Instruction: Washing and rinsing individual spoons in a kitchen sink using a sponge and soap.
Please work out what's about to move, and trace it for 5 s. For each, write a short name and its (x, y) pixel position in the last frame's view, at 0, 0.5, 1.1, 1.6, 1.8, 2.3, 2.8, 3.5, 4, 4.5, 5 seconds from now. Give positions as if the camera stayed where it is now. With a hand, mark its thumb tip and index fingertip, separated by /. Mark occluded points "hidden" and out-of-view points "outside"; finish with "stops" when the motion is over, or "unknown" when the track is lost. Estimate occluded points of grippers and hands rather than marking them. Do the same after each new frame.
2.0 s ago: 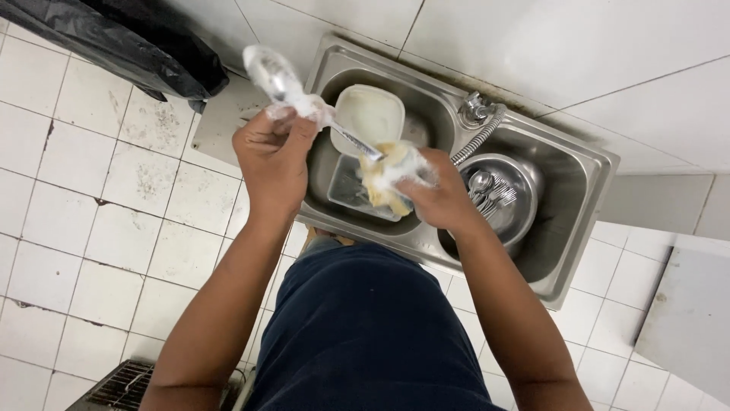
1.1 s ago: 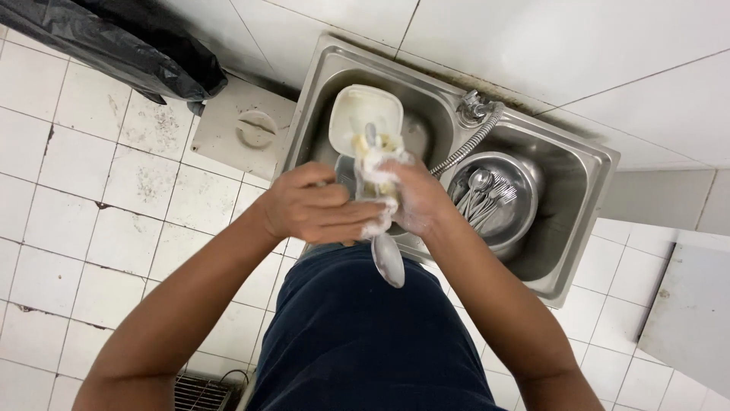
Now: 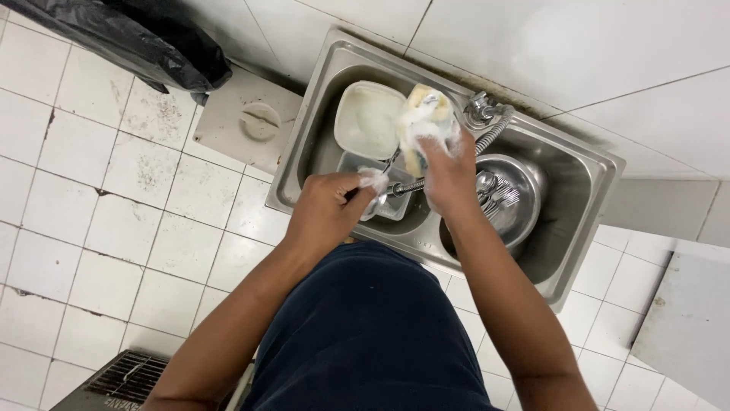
metal spoon: (397, 153) (399, 147) (357, 107) (358, 122) (346, 121) (342, 119) (334, 121) (334, 118) (278, 141) (305, 185) (312, 184)
yellow sponge: (425, 120) (394, 156) (442, 122) (412, 148) (414, 150) (393, 160) (386, 159) (389, 164) (403, 139) (380, 129) (376, 133)
left hand: (379, 177)/(374, 200) (379, 179)/(377, 206) (373, 148)/(374, 132) (374, 142)/(384, 137) (353, 124)/(359, 123) (348, 112)/(356, 127) (330, 111)/(339, 138) (324, 113)/(331, 115) (276, 144)/(279, 149) (313, 172)/(312, 182) (313, 180)/(310, 170)
right hand: (410, 134)/(441, 125) (380, 166)/(389, 158) (443, 134)/(447, 83) (392, 159)/(403, 136) (391, 163)/(402, 137) (389, 163)/(386, 153) (390, 161)/(385, 161) (375, 146)/(379, 137) (406, 135)/(399, 118) (380, 131)/(383, 122) (366, 108)/(369, 87)

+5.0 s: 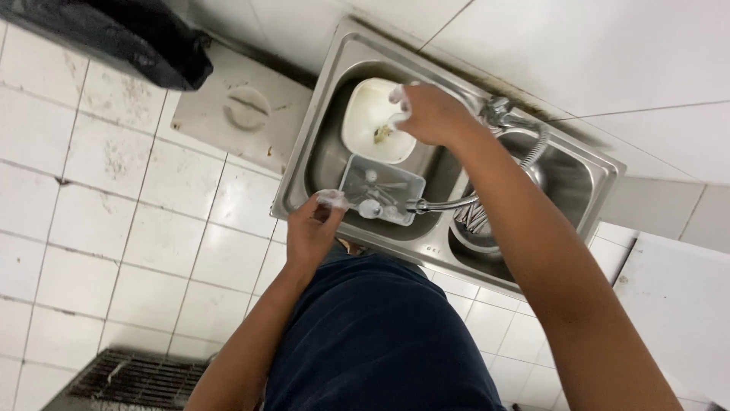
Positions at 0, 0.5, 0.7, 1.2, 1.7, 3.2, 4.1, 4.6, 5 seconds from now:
metal spoon: (339, 207) (377, 206) (385, 203) (387, 200) (388, 202) (379, 209) (394, 205) (367, 203) (352, 200)
left hand: (341, 204)/(336, 191) (370, 206)/(372, 195) (375, 203)/(379, 193) (376, 201)/(380, 191) (375, 203)/(387, 194) (369, 206)/(354, 205) (401, 192)/(408, 193) (346, 189)/(355, 183) (330, 189)/(335, 178)
right hand: (398, 124)/(398, 99) (555, 108)/(550, 94) (523, 104)/(510, 100) (506, 109)/(508, 98) (520, 102)/(531, 104) (390, 210)/(404, 216) (409, 212)/(411, 208) (387, 197)/(388, 198) (379, 182)/(370, 187)

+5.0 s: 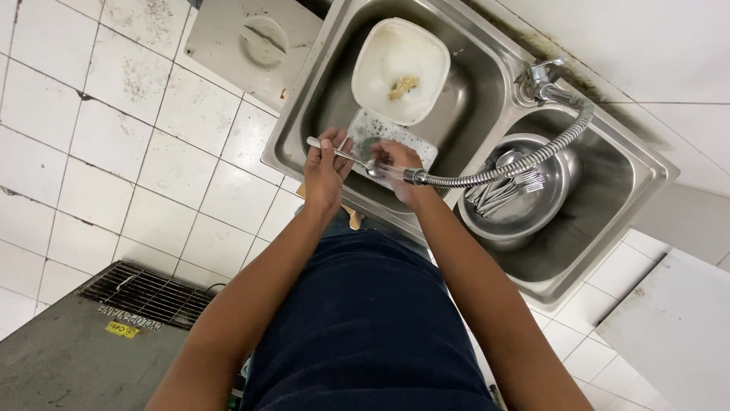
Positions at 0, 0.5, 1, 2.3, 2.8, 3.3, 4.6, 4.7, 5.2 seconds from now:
metal spoon: (348, 156) (326, 149) (334, 165) (391, 167) (390, 168) (392, 169) (376, 158) (377, 159) (363, 154)
left hand: (324, 140)/(333, 129) (302, 140)/(311, 125) (308, 155)/(320, 144) (369, 148)/(376, 153) (386, 165)/(387, 169) (390, 162)/(386, 165) (390, 160)/(387, 158) (386, 159)/(384, 160) (382, 156)/(377, 157)
right hand: (382, 141)/(371, 146) (372, 113)/(359, 120) (369, 179)/(356, 158) (414, 182)/(418, 166) (418, 186)/(421, 170) (420, 188)/(424, 169) (405, 177)/(406, 161) (402, 166)/(401, 157) (402, 139)/(396, 137)

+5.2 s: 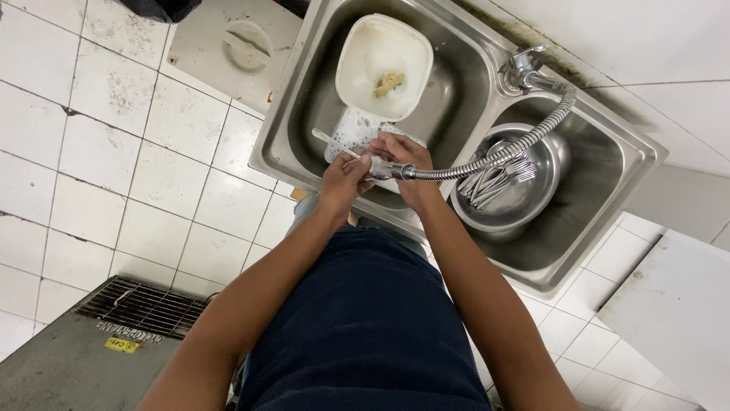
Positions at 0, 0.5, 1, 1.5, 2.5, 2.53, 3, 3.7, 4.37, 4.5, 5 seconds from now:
metal spoon: (349, 153) (331, 157) (324, 159) (325, 164) (318, 161) (315, 162) (325, 161) (383, 172) (413, 180) (410, 178) (363, 163)
left hand: (368, 155)/(364, 156) (345, 164)/(343, 158) (339, 164)/(338, 159) (340, 168)/(338, 164) (333, 160)/(332, 157) (332, 160)/(332, 157) (340, 161)/(339, 157) (387, 169)/(385, 175) (365, 151)/(365, 147) (362, 150)/(362, 145) (340, 152)/(347, 145)
right hand: (387, 136)/(380, 134) (359, 121)/(347, 122) (362, 146)/(356, 143) (371, 133)/(357, 134) (376, 117)/(358, 120) (375, 115)/(356, 119) (353, 153)/(350, 148) (397, 182)/(400, 166) (421, 188)/(429, 176) (420, 192)/(427, 178) (389, 170)/(392, 155)

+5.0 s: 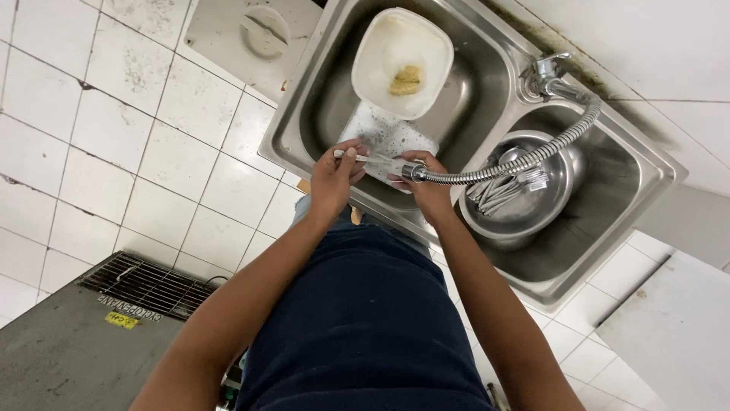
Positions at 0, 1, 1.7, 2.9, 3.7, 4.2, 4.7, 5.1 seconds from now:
metal spoon: (373, 161) (342, 156) (329, 148) (341, 163) (407, 166) (423, 169) (400, 170) (393, 158)
left hand: (351, 148)/(358, 141) (325, 148)/(331, 140) (302, 146)/(306, 136) (314, 154)/(319, 146) (366, 152)/(371, 150) (392, 157)/(394, 152) (372, 171)/(374, 160) (366, 169)/(372, 157)
right hand: (399, 170)/(403, 155) (377, 146)/(373, 141) (390, 110)/(365, 115) (381, 162)/(379, 148) (438, 175)/(445, 161) (464, 185)/(469, 178) (438, 166)/(448, 156) (440, 143)/(450, 136)

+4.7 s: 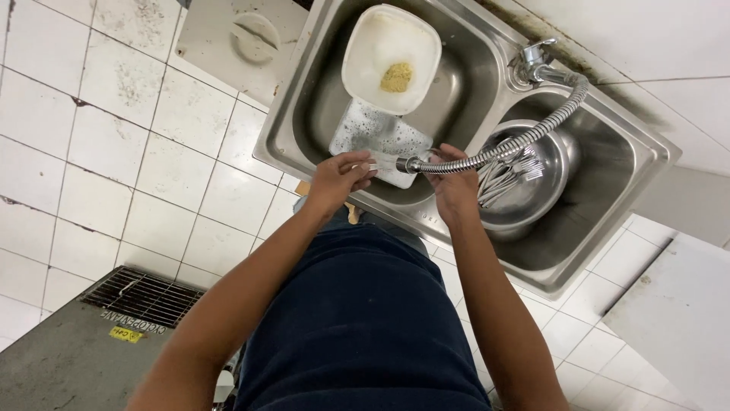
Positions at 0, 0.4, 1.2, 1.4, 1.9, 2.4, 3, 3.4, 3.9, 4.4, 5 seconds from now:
metal spoon: (394, 163) (385, 152) (352, 164) (341, 157) (351, 163) (358, 170) (341, 163) (385, 156) (403, 159) (349, 148) (346, 146)
left hand: (366, 166)/(367, 155) (359, 164)/(365, 152) (325, 175)/(331, 163) (306, 169)/(311, 155) (322, 176)/(330, 164) (345, 192)/(352, 178) (317, 173)/(317, 156) (366, 147)/(360, 146) (381, 155)/(385, 144) (346, 145)/(350, 135) (345, 143)/(348, 132)
right hand: (431, 158)/(441, 148) (432, 135)/(442, 128) (377, 146)/(381, 142) (379, 134)/(380, 134) (374, 142)/(383, 138) (384, 145)/(388, 135) (379, 145)/(377, 148) (422, 152)/(426, 145) (435, 160)/(440, 153) (375, 154)/(377, 143) (381, 159)/(379, 148)

